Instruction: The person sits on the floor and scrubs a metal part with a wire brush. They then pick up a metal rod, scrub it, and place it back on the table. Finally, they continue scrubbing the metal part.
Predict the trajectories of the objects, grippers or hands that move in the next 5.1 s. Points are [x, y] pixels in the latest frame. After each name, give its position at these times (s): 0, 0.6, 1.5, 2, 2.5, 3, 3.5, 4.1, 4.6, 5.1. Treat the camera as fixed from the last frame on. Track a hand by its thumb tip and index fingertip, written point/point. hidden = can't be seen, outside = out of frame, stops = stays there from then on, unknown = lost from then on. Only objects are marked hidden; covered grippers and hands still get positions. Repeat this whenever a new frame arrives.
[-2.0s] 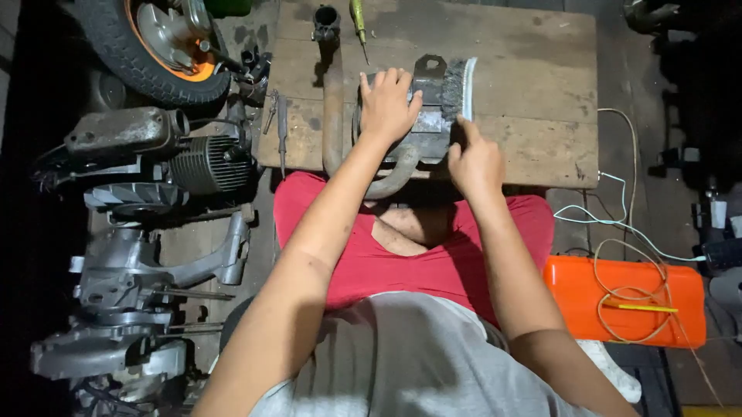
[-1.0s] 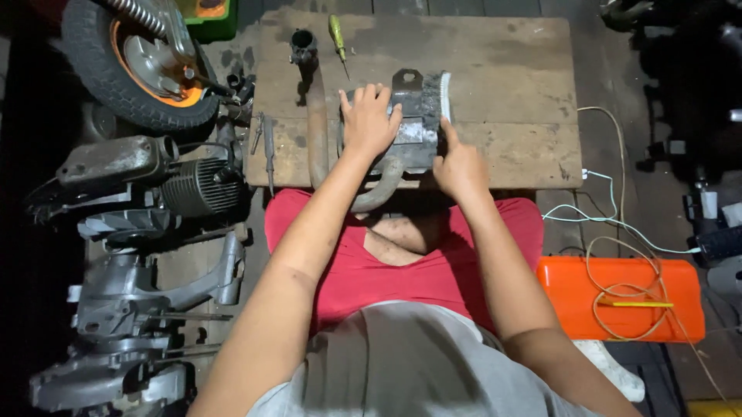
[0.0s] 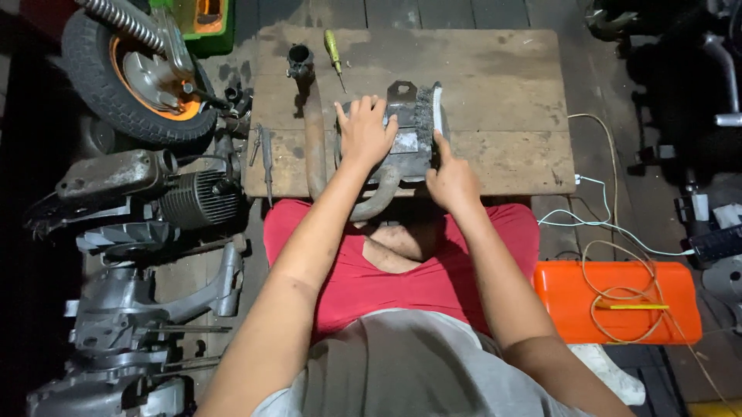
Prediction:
wire brush with red handle: [436, 127] [437, 128] [438, 129] [440, 138] [439, 140] [456, 129] [456, 129] [461, 133] [452, 137] [468, 104]
right hand: [434, 172]/[437, 136] [434, 173]/[437, 136] [432, 174]/[438, 136] [432, 186]/[437, 147] [432, 189]/[437, 149] [450, 173]/[456, 143] [453, 177]/[458, 141] [457, 172]/[469, 134] [440, 170]/[452, 151] [480, 120]/[480, 109]

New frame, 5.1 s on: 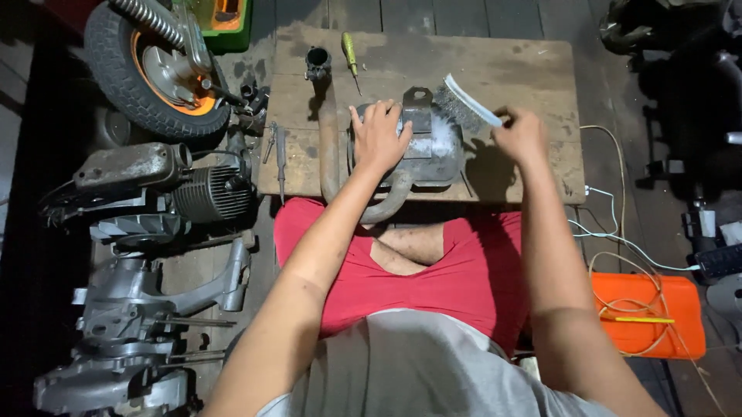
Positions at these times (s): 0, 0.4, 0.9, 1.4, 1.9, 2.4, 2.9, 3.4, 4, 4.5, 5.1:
wire brush with red handle: [480, 110] [480, 85] [460, 92] [431, 85] [429, 79] [459, 82] [450, 89] [452, 90] [458, 90] [453, 90] [450, 90]
right hand: [491, 126]/[492, 116] [493, 95]/[493, 87] [474, 96]/[474, 89] [455, 92]/[447, 80] [446, 91]/[444, 82] [474, 92]/[472, 85] [470, 100]/[469, 93] [469, 102]/[469, 94] [476, 107]/[476, 97] [472, 107]/[471, 97] [469, 108]/[465, 97]

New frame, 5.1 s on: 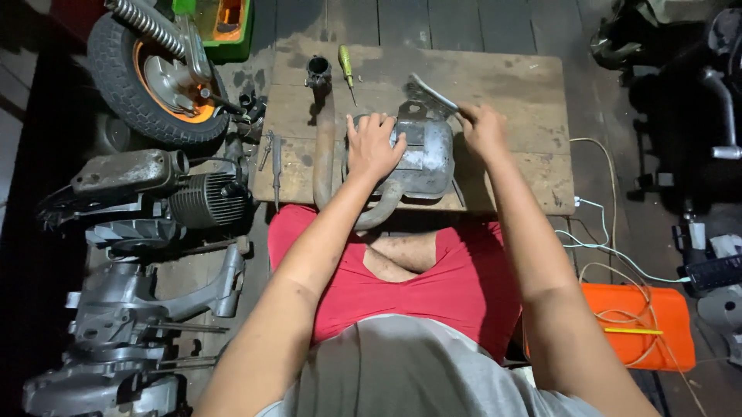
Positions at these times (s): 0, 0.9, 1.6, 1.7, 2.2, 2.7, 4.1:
wire brush with red handle: [444, 101] [459, 155] [496, 154] stops
left hand: [402, 135]/[394, 125] [310, 233]/[300, 209] [225, 278]/[205, 258] [228, 273]/[209, 253] [237, 228]/[225, 209] [176, 192]/[189, 170] [214, 108]/[204, 92]
right hand: [461, 119]/[458, 108] [423, 179]/[426, 163] [279, 242]/[271, 207] [275, 239]/[269, 203] [269, 205]/[263, 183] [226, 113]/[220, 94] [214, 93]/[211, 79]

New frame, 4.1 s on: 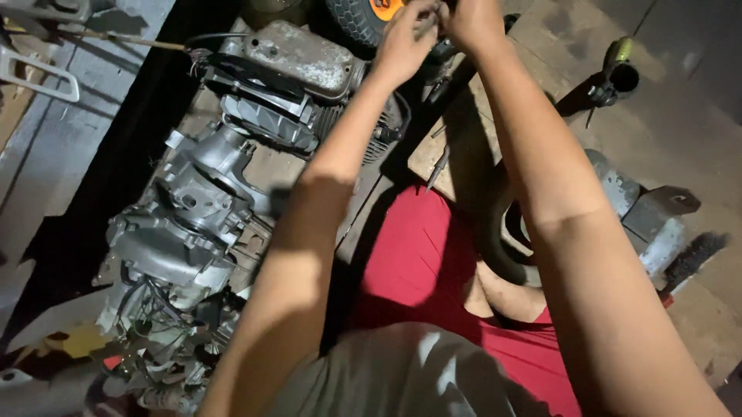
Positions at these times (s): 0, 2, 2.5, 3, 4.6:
left hand: [433, 29]/[436, 3] [431, 29]/[414, 35] [429, 29]/[415, 34] [424, 36]/[418, 22] [416, 66]/[417, 39]

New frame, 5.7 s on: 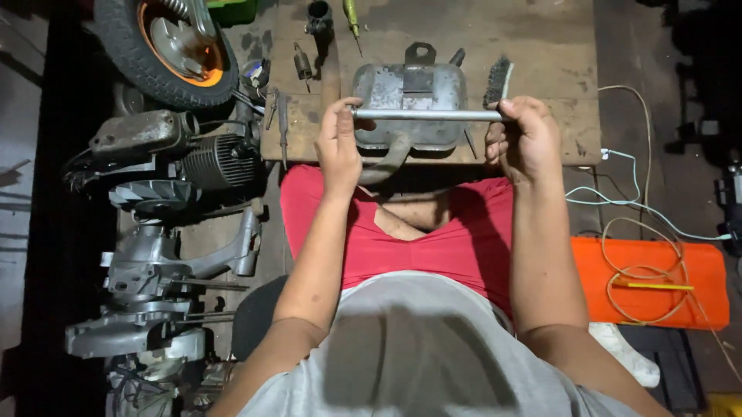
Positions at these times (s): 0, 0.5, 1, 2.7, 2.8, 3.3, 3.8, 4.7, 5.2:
wire brush with red handle: [500, 90] [500, 90] [500, 90] [500, 90] [500, 90] [500, 90] [469, 90] [435, 72] [432, 72]
long metal rod with bolt head: [427, 115] [405, 136] [396, 132] [436, 101] [429, 95] [399, 74] [369, 47] [402, 56] [406, 62]
left hand: [340, 110]/[356, 100] [310, 121]/[332, 140] [320, 125]/[325, 145] [412, 143]/[411, 164] [410, 135]/[411, 161] [394, 107]/[394, 127] [374, 55]/[374, 80] [389, 102]/[385, 100] [393, 109]/[388, 105]
right hand: [506, 103]/[503, 107] [486, 120]/[463, 118] [481, 95]/[452, 119] [483, 43]/[488, 46] [476, 30]/[454, 50] [395, 65]/[393, 42] [459, 99]/[480, 86] [438, 105]/[447, 67] [439, 103]/[444, 75]

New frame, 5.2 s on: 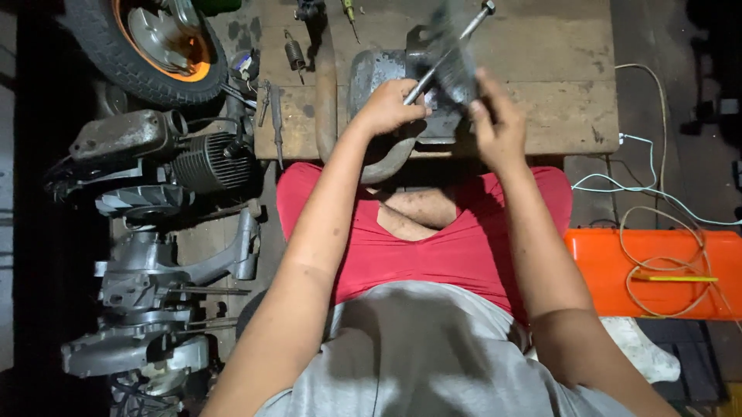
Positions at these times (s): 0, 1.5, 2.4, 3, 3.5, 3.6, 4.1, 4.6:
wire brush with red handle: [463, 70] [475, 74] [474, 78] [483, 70] [459, 74] [468, 68] [462, 72] [451, 90]
long metal rod with bolt head: [441, 61] [442, 74] [444, 76] [443, 76] [444, 79] [445, 78] [442, 84] [441, 77]
right hand: [475, 104]/[481, 73] [482, 107]/[490, 76] [483, 110]/[490, 80] [487, 108]/[496, 78] [470, 111]/[474, 81] [476, 108]/[483, 79] [474, 108]/[478, 79] [466, 118]/[471, 92]

